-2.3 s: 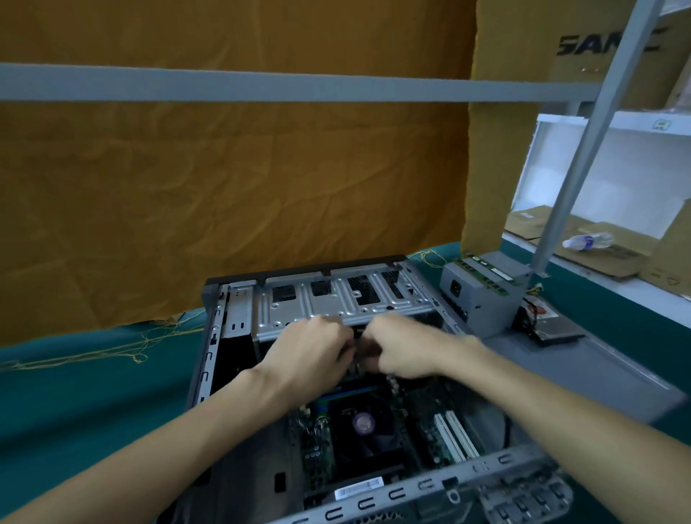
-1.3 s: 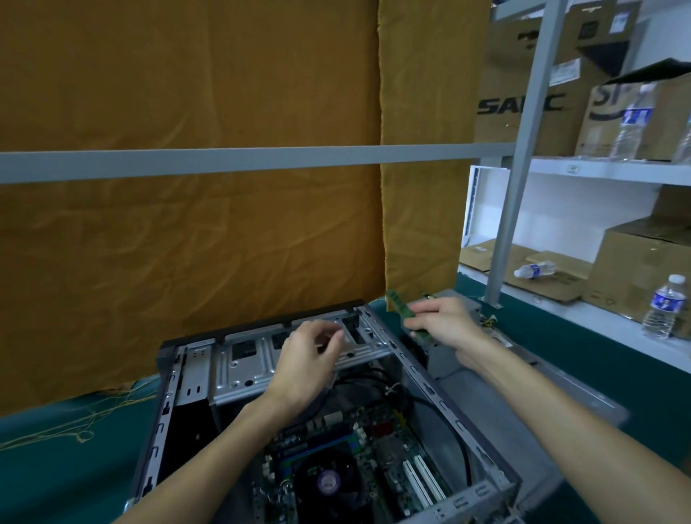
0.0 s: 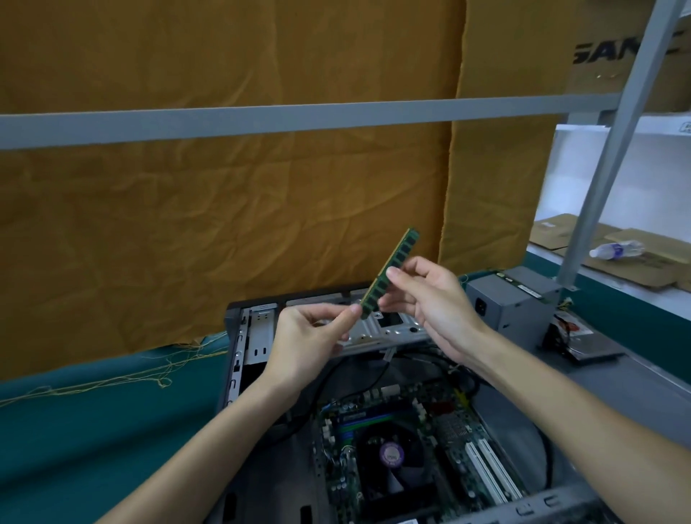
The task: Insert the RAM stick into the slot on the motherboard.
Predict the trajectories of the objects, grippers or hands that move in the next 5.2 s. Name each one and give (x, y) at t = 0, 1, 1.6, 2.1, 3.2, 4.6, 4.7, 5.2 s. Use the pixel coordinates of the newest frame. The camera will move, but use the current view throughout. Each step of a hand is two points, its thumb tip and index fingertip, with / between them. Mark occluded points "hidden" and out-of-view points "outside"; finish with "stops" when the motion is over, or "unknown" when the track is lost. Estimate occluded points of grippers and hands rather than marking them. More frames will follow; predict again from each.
green RAM stick: (390, 271) (352, 412) (351, 419) (352, 421) (371, 412) stops
left hand: (358, 306)/(361, 318) (331, 460)/(329, 414) (328, 461)/(326, 415) (329, 463)/(324, 423) (344, 415)/(319, 445) stops
right hand: (390, 272)/(392, 280) (359, 405)/(363, 412) (356, 406)/(355, 412) (361, 414)/(359, 414) (388, 405)/(409, 394) (386, 409)/(426, 404) (386, 409)/(424, 406) (385, 412)/(419, 404)

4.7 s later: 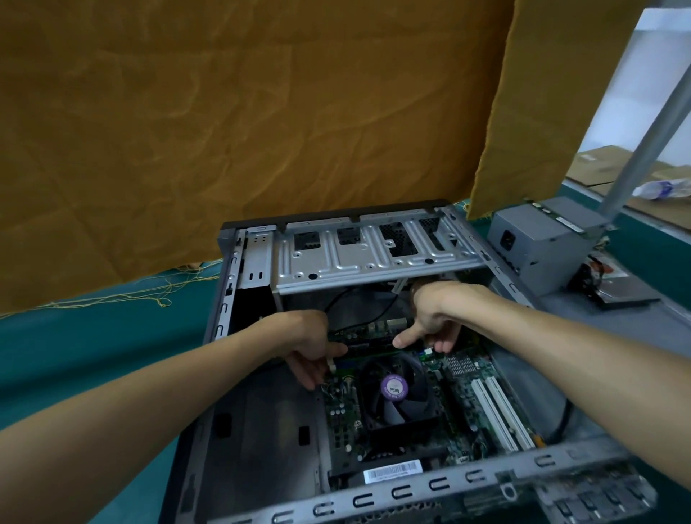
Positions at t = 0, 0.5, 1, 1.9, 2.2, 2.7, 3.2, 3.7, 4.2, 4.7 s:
green RAM stick: (375, 345) (374, 345) (375, 345) (362, 341) (371, 306) (370, 311) (362, 292) (364, 332) (370, 341) (369, 336)
left hand: (347, 346)/(321, 369) (346, 347)/(316, 372) (342, 348)/(312, 368) (316, 336)/(307, 351) (336, 284)/(337, 304) (363, 274)/(364, 290) (306, 264)/(326, 285) (328, 324)/(326, 328) (302, 381)/(331, 348) (314, 381)/(333, 345)
right hand: (390, 341)/(431, 341) (389, 344)/(426, 338) (389, 347)/(404, 331) (373, 342)/(379, 337) (362, 300)/(369, 304) (381, 271)/(364, 260) (376, 298)/(373, 303) (368, 331)/(370, 337) (373, 333)/(367, 333) (373, 330)/(367, 332)

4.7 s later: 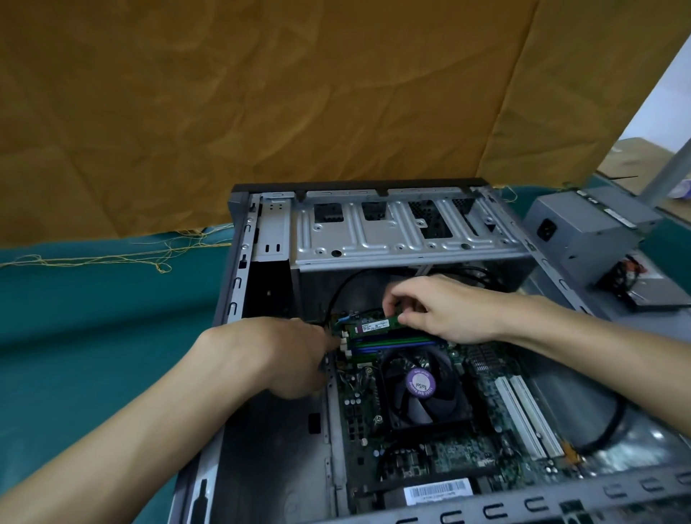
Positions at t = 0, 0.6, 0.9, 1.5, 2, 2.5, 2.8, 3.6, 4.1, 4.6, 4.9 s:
left hand: (331, 369)/(350, 329) (335, 369)/(349, 331) (336, 373)/(351, 331) (340, 371)/(357, 331) (341, 370)/(356, 333) (339, 369)/(356, 334) (339, 370)/(355, 336) (324, 345)/(343, 338) (366, 333)/(340, 354) stops
right hand: (395, 316)/(388, 318) (392, 321)/(384, 323) (393, 323)/(384, 322) (396, 328)/(385, 326) (394, 325)/(384, 324) (394, 326)/(384, 324) (393, 330)/(385, 328) (394, 325)/(418, 314) (396, 331)/(419, 316) (407, 329)/(457, 333) (414, 329)/(434, 324)

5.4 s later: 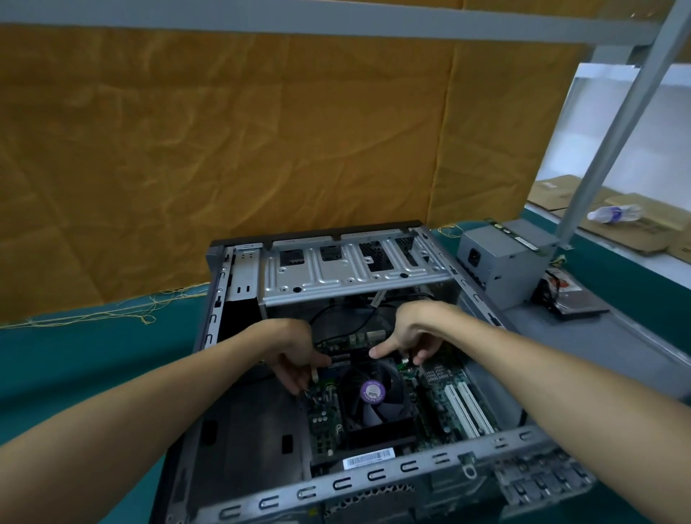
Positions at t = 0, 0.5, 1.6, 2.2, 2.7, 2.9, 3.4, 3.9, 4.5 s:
green RAM stick: (356, 353) (357, 354) (356, 353) (353, 350) (352, 357) (352, 355) (337, 357) (328, 362) (350, 355)
green RAM stick: (516, 237) (516, 237) (516, 237) (516, 237) (516, 237) (516, 237) (516, 237) (516, 237) (488, 235)
left hand: (331, 357)/(312, 375) (318, 361)/(311, 367) (337, 357)/(306, 369) (329, 343)/(331, 339) (340, 357)/(331, 349) (337, 356)/(321, 345) (310, 370)/(303, 376) (311, 364)/(302, 372) (390, 262)/(386, 268)
right hand: (368, 352)/(410, 356) (370, 353)/(418, 348) (368, 348)/(371, 338) (377, 338)/(378, 339) (360, 355)/(372, 349) (360, 354)/(365, 351) (336, 357)/(333, 353) (331, 366)/(335, 360) (480, 227)/(472, 232)

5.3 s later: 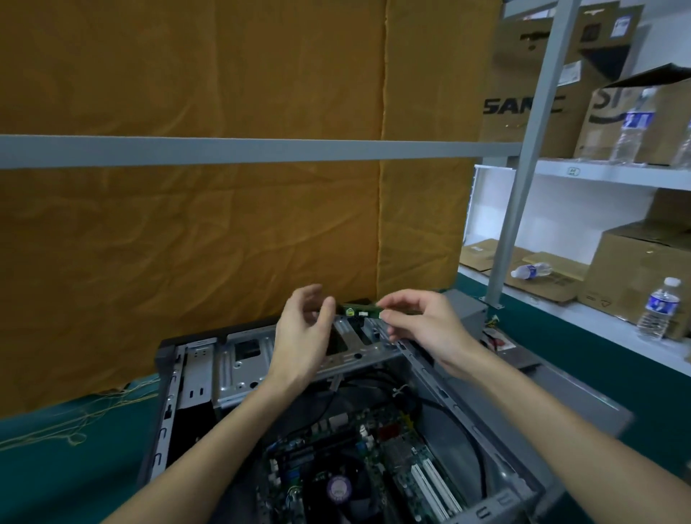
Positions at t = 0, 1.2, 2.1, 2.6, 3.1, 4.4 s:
green RAM stick: (383, 313) (302, 359) (309, 435) (310, 440) (312, 444) (310, 451)
left hand: (331, 298)/(329, 290) (309, 321)/(313, 334) outside/(272, 506) (259, 520)/(251, 513) (265, 520)/(250, 523) (264, 511)/(274, 460)
right hand: (383, 317)/(377, 310) (309, 337)/(309, 337) (303, 430)/(286, 440) (305, 425)/(294, 439) (306, 429)/(298, 439) (303, 445)/(294, 448)

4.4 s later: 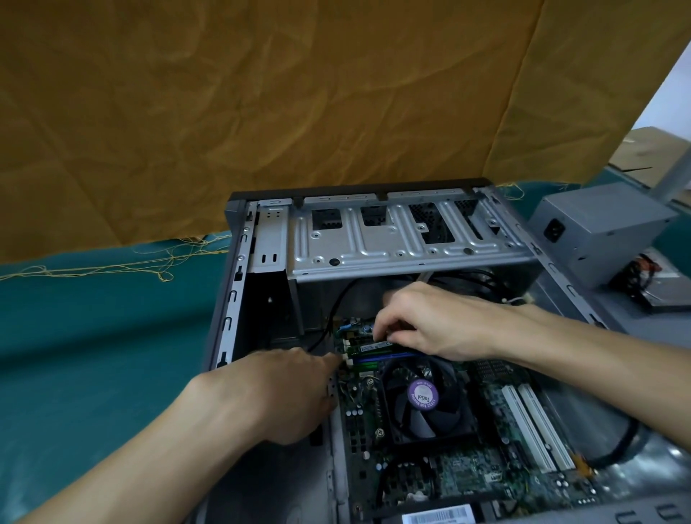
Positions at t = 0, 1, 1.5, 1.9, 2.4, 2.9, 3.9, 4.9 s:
left hand: (338, 392)/(348, 343) (345, 355)/(325, 355) (366, 347)/(332, 373) (367, 350)/(339, 369) (369, 349)/(340, 365) (375, 347)/(345, 365) (373, 345)/(342, 358) (377, 341)/(347, 362)
right hand: (383, 336)/(371, 336) (387, 347)/(375, 343) (418, 341)/(458, 334) (416, 345)/(464, 329) (417, 342)/(471, 323) (416, 342)/(458, 348) (418, 345)/(457, 349) (415, 338)/(460, 352)

